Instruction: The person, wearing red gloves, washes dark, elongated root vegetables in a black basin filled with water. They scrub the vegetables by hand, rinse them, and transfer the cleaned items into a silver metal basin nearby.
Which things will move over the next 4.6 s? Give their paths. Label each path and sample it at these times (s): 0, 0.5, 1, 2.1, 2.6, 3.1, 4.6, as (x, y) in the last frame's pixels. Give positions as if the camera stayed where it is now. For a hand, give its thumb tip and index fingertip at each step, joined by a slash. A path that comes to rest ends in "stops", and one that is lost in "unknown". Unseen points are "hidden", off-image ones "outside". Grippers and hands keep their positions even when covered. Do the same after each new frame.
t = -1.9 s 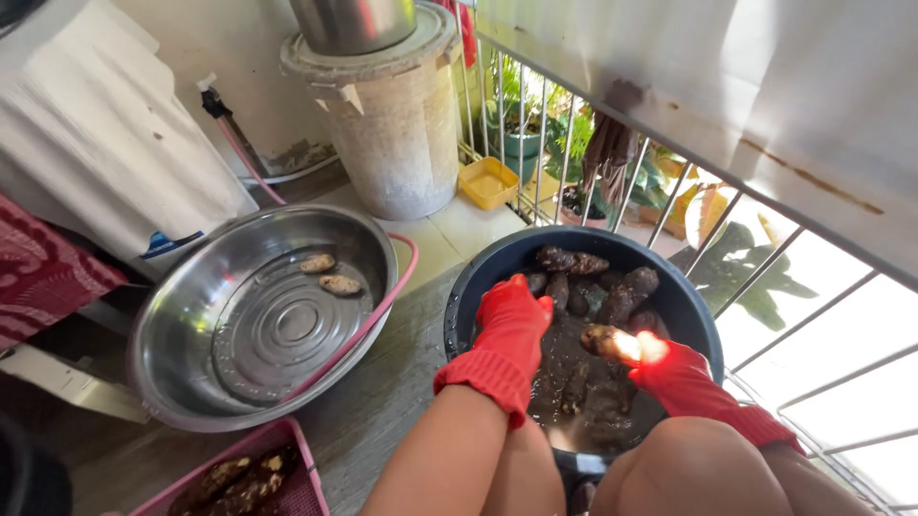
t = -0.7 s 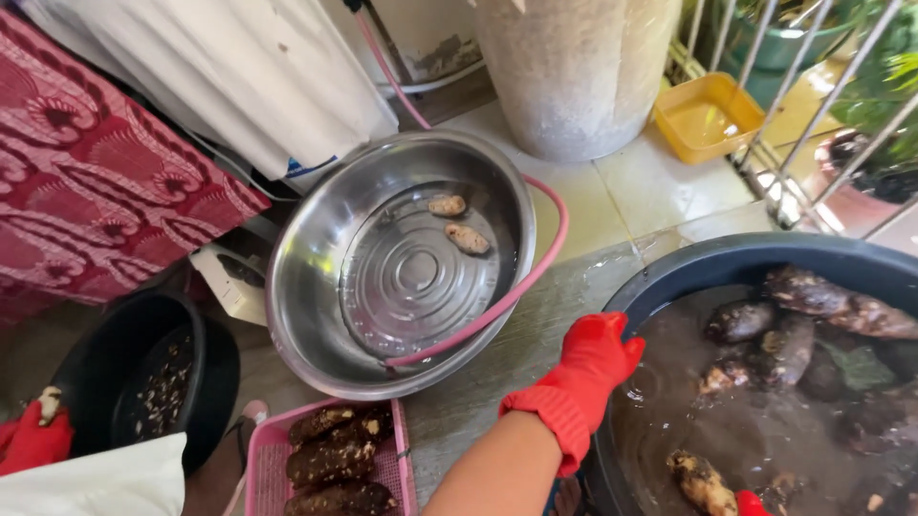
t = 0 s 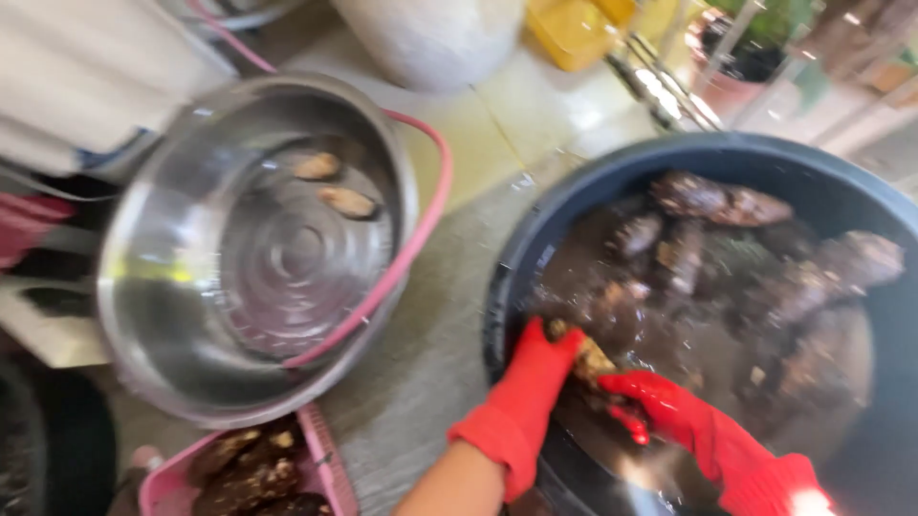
pale mottled root vegetable: (584, 354) (574, 368) (605, 384) (606, 371) (586, 363) (584, 368) (620, 357)
left hand: (576, 329)/(541, 317) (581, 361)/(561, 338) (612, 368)/(592, 355) (612, 337)/(602, 320) (578, 323)/(587, 333) (575, 326)/(569, 327) (609, 393)/(598, 368)
right hand: (597, 376)/(601, 411) (595, 407)/(597, 370) (597, 414)/(597, 414) (600, 387)/(595, 392) (585, 398)/(597, 356) (571, 406)/(579, 367) (702, 406)/(707, 380)

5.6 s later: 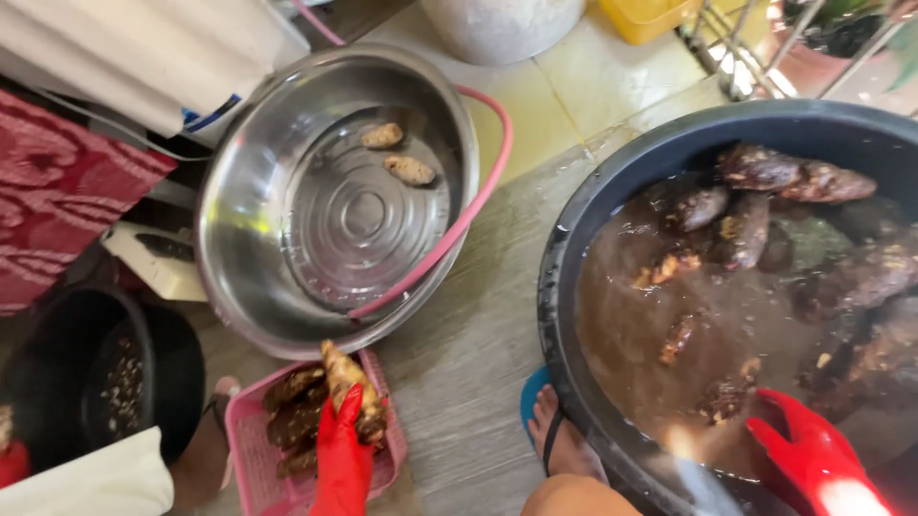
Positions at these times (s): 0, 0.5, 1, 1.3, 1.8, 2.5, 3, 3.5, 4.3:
pale mottled root vegetable: (351, 388) (318, 405) (353, 380) (352, 373) stops
dark brown tapered root vegetable: hidden hidden hidden hidden hidden hidden (673, 326) (669, 338) (684, 353)
left hand: (358, 391)/(358, 377) (317, 416)/(304, 419) (369, 401)/(338, 394) (372, 409)/(369, 410) (642, 304)/(625, 303) (655, 328)/(631, 294) (665, 300)/(626, 318) (676, 333)/(641, 330) (687, 305)/(653, 315)
right hand: (754, 420)/(758, 387) (758, 421)/(758, 388) (760, 422)/(756, 388) (764, 413)/(766, 386) (711, 391)/(694, 370) (687, 335)/(704, 318) (703, 349)/(704, 315) (691, 358)/(695, 309) (667, 365)/(673, 346)

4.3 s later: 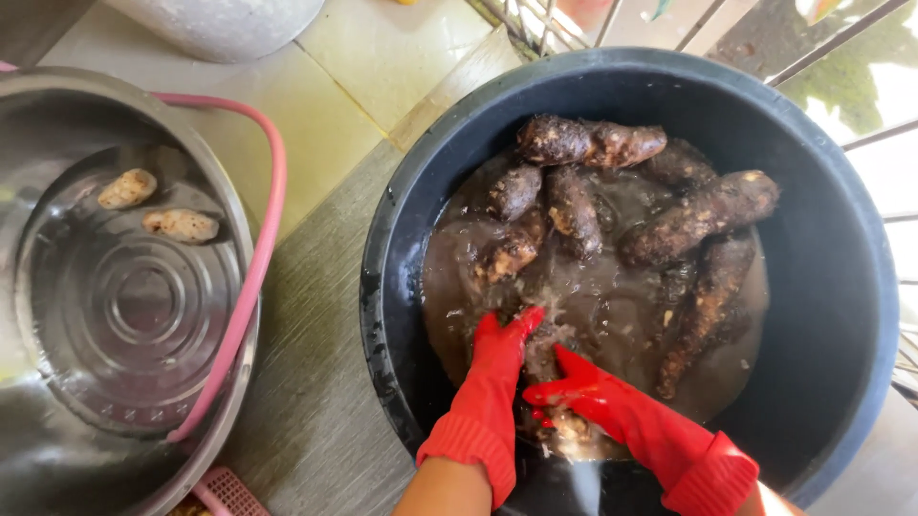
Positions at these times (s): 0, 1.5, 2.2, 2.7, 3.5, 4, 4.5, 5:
dark brown tapered root vegetable: (542, 355) (523, 338) (514, 340) (505, 334) (511, 338) (509, 332) (507, 326) (499, 323)
left hand: (531, 301)/(506, 313) (525, 294)/(480, 310) (502, 292)/(500, 309) (504, 297)/(499, 312) (504, 315)/(510, 319) (492, 323)/(513, 325) (496, 303)/(512, 305) (485, 288)/(508, 291)
right hand: (524, 390)/(531, 348) (521, 364)/(527, 329) (507, 353)/(523, 332) (502, 323)/(515, 305) (513, 365)/(521, 323) (517, 386)/(500, 356) (512, 351)/(515, 310) (503, 348)/(486, 323)

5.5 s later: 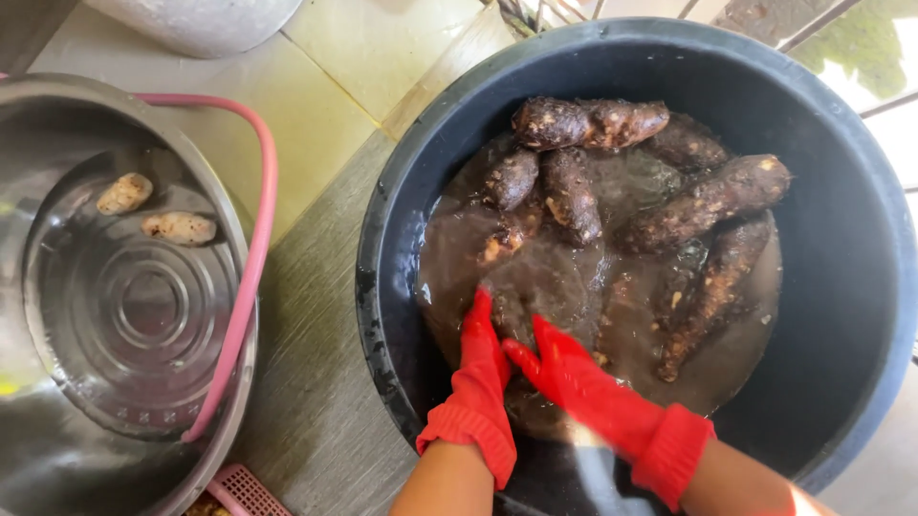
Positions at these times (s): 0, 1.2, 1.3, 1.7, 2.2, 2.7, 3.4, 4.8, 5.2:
dark brown tapered root vegetable: (514, 322) (540, 329) (537, 340) (547, 354) (514, 311) (519, 310) (524, 313) (530, 341) (527, 325)
left hand: (504, 278)/(499, 290) (543, 314)/(538, 308) (532, 298)/(526, 319) (508, 289)/(520, 304) (487, 283)/(445, 306) (489, 289)/(469, 276) (482, 302)/(481, 301) (509, 288)/(516, 298) (492, 270)/(519, 284)
right hand: (506, 348)/(531, 316) (537, 378)/(554, 371) (543, 389)/(563, 364) (586, 406)/(579, 421) (538, 311)/(540, 300) (604, 316)/(600, 309) (714, 259)/(718, 242) (541, 399)/(540, 376) (531, 380)/(556, 364)

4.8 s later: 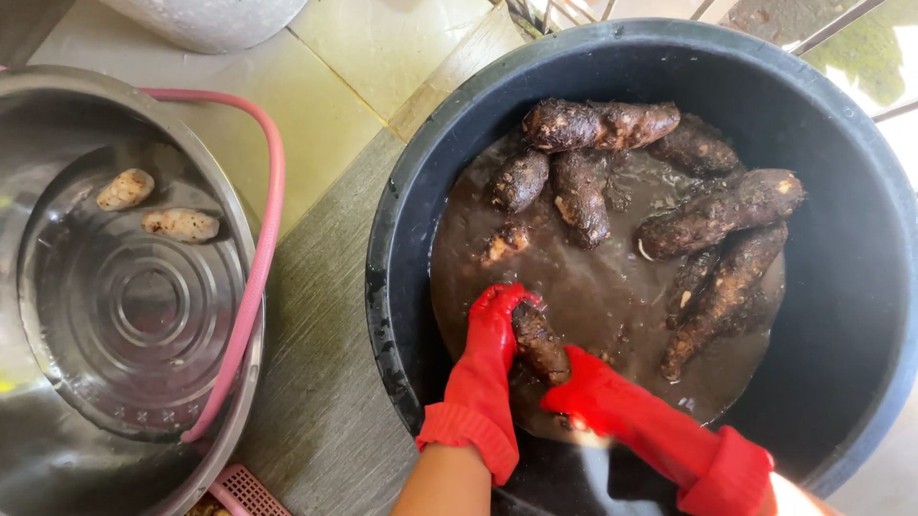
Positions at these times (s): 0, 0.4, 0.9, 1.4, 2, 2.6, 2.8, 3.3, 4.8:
dark brown tapered root vegetable: (539, 344) (537, 328) (531, 329) (544, 308) (524, 333) (532, 316) (522, 308) (527, 330) (523, 322)
left hand: (519, 291)/(526, 301) (503, 273)/(529, 286) (513, 289)/(484, 316) (518, 280)/(511, 284) (512, 281)/(501, 290) (523, 285)/(491, 294) (490, 284)/(487, 295) (502, 267)/(494, 288) (516, 282)/(476, 308)
right hand: (551, 404)/(549, 380) (541, 384)/(565, 368) (566, 328)/(555, 287) (532, 344)/(545, 307) (530, 365)/(534, 308) (534, 353)/(550, 298) (521, 340)/(548, 300) (529, 366)/(538, 300) (526, 324)/(539, 307)

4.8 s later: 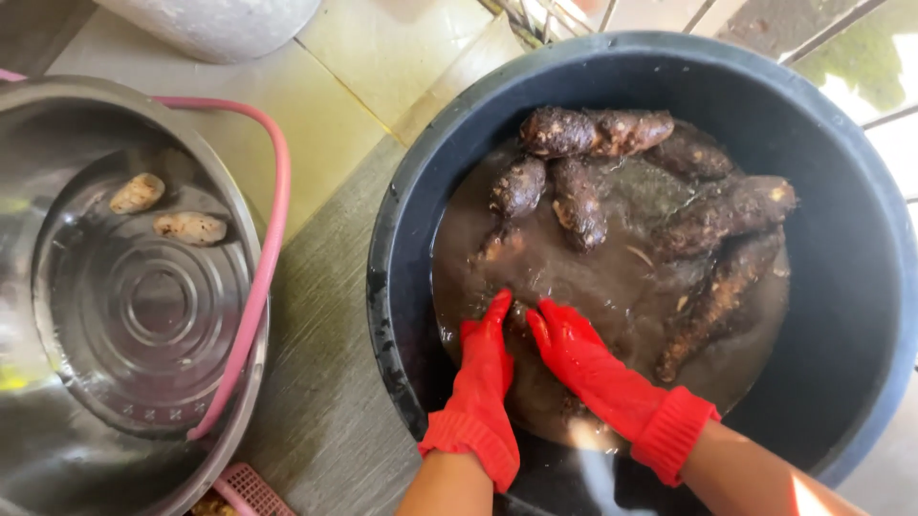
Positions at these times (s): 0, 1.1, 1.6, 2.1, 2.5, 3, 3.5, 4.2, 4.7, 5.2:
dark brown tapered root vegetable: (521, 321) (548, 316) (536, 265) (303, 291) outside outside hidden hidden hidden hidden
left hand: (513, 281)/(475, 308) (540, 298)/(562, 284) (565, 273)/(562, 249) (340, 356)/(355, 279) outside outside (436, 432)/(450, 379) (593, 307)/(570, 313) (642, 296)/(564, 225) (586, 363)/(595, 322)
right hand: (524, 323)/(538, 306) (552, 390)/(563, 381) (622, 379)/(624, 372) (612, 374)/(613, 338) (613, 375)/(610, 341) (621, 380)/(614, 353) (596, 350)/(594, 295) (526, 342)/(517, 277) (636, 273)/(544, 280) (588, 297)/(581, 270)

